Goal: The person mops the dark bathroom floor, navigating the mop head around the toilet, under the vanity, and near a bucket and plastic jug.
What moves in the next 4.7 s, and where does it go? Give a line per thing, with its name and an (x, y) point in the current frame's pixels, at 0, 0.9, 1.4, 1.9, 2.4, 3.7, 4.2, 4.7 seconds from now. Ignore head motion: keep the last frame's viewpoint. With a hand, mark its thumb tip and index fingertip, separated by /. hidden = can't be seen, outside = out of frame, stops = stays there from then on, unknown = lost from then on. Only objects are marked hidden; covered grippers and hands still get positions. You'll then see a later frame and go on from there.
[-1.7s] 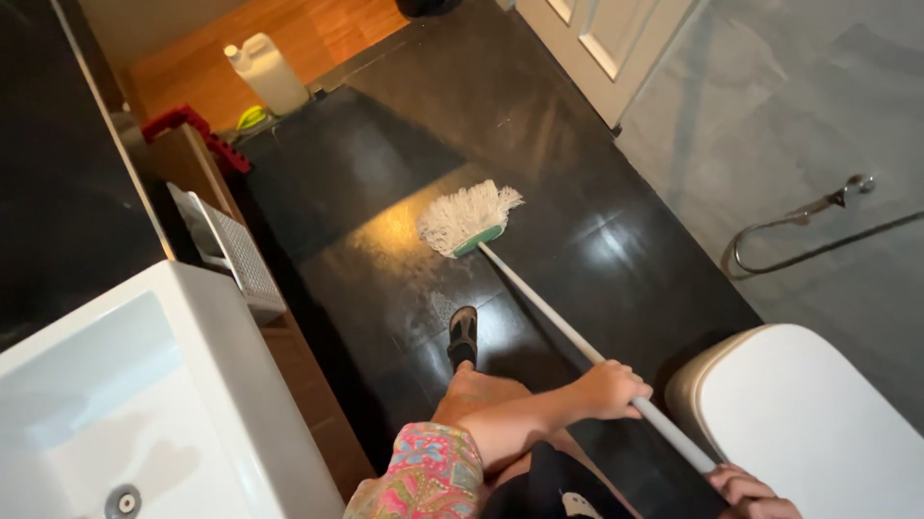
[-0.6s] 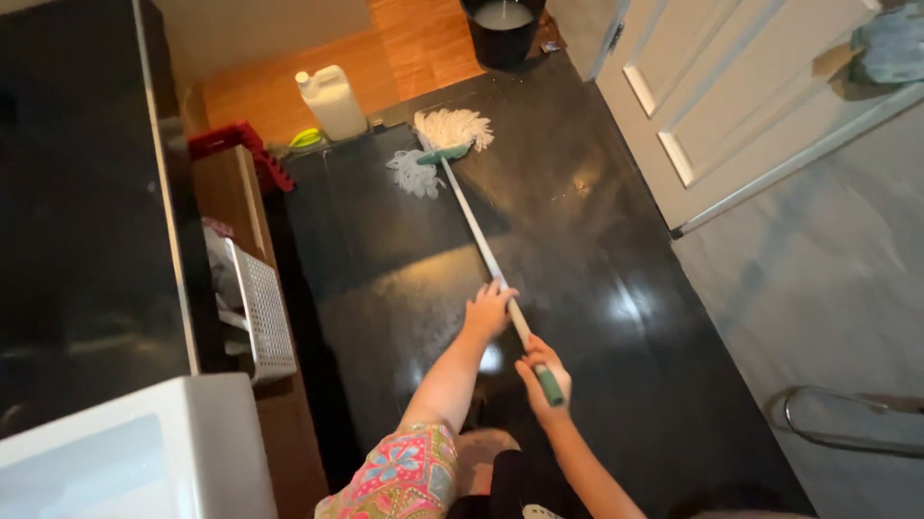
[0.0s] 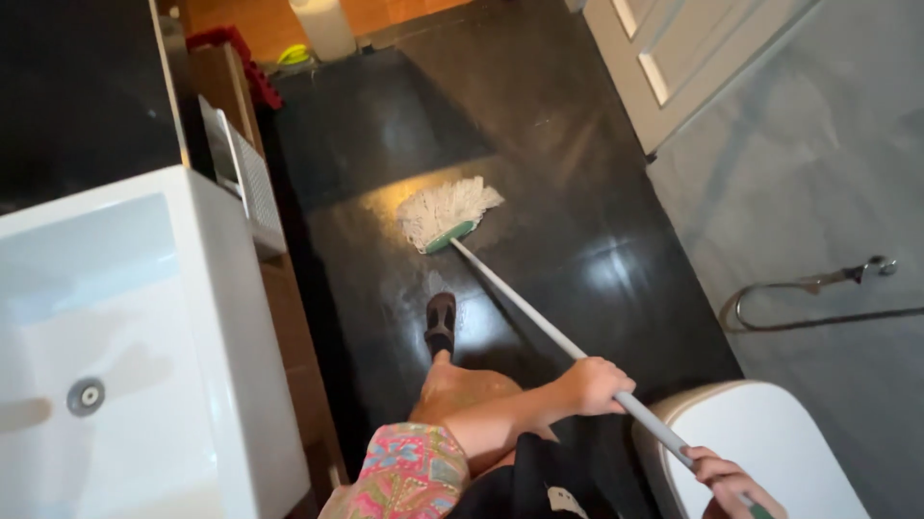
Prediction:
white string mop with green grip: (541, 323) (413, 139) (418, 155) (508, 321) (461, 265) (510, 341) (503, 369) (430, 298)
left hand: (624, 405)/(621, 391) (466, 196)/(457, 191) (478, 219)/(468, 206) (587, 376)/(568, 373) (529, 323)/(512, 325) (575, 391)/(567, 385) (568, 424)/(551, 417) (472, 342)/(467, 328)
right hand: (715, 469)/(706, 489) (469, 213)/(476, 216) (479, 252)/(486, 252) (644, 457)/(644, 465) (555, 390)/(567, 394) (641, 474)/(653, 485) outside (485, 416)/(495, 418)

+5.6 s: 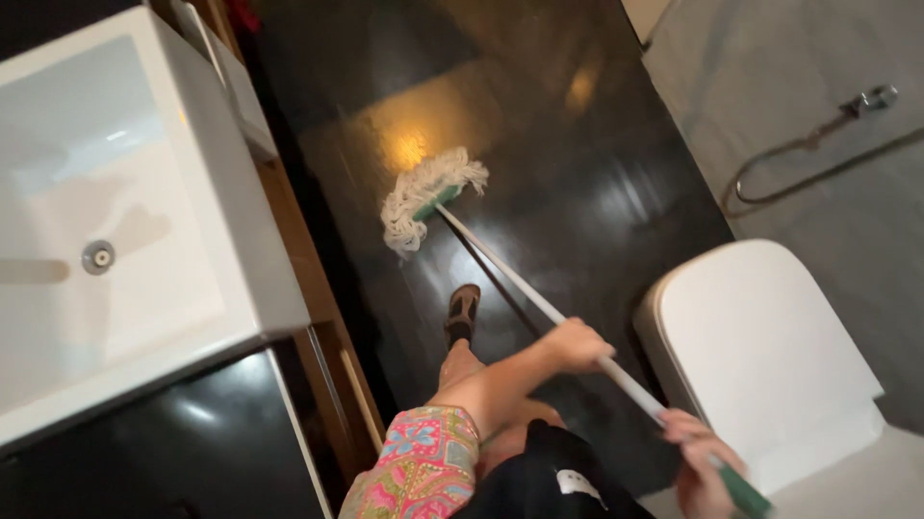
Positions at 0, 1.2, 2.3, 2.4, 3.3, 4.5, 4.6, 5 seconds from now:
white string mop with green grip: (537, 300) (563, 318) (463, 157) (498, 195) (560, 239) (588, 261) (606, 290) (590, 239)
left hand: (603, 366)/(596, 361) (624, 405)/(625, 394) (527, 220)/(514, 210) (563, 254)/(550, 245) (609, 315)/(594, 307) (629, 338)/(623, 325) (639, 366)/(638, 355) (617, 321)/(609, 311)
right hand: (688, 441)/(683, 456) (687, 491)/(695, 510) (536, 264)/(543, 260) (583, 306)/(590, 306) (629, 376)/(639, 386) (698, 415)/(690, 417) (728, 457)/(708, 462) (663, 395)/(653, 397)

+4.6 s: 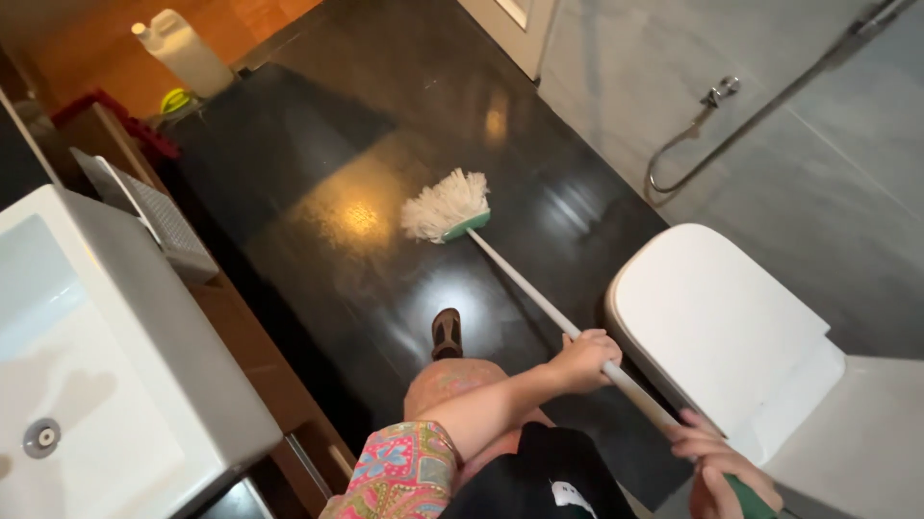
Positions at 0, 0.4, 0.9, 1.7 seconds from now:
white string mop with green grip: (556, 316) (529, 273) (443, 102) (580, 226)
left hand: (610, 376)/(607, 366) (579, 339)/(569, 331) (478, 169)/(478, 164) (638, 287)/(637, 277)
right hand: (702, 446)/(688, 456) (629, 405)/(622, 408) (488, 166)/(486, 167) (740, 323)/(740, 333)

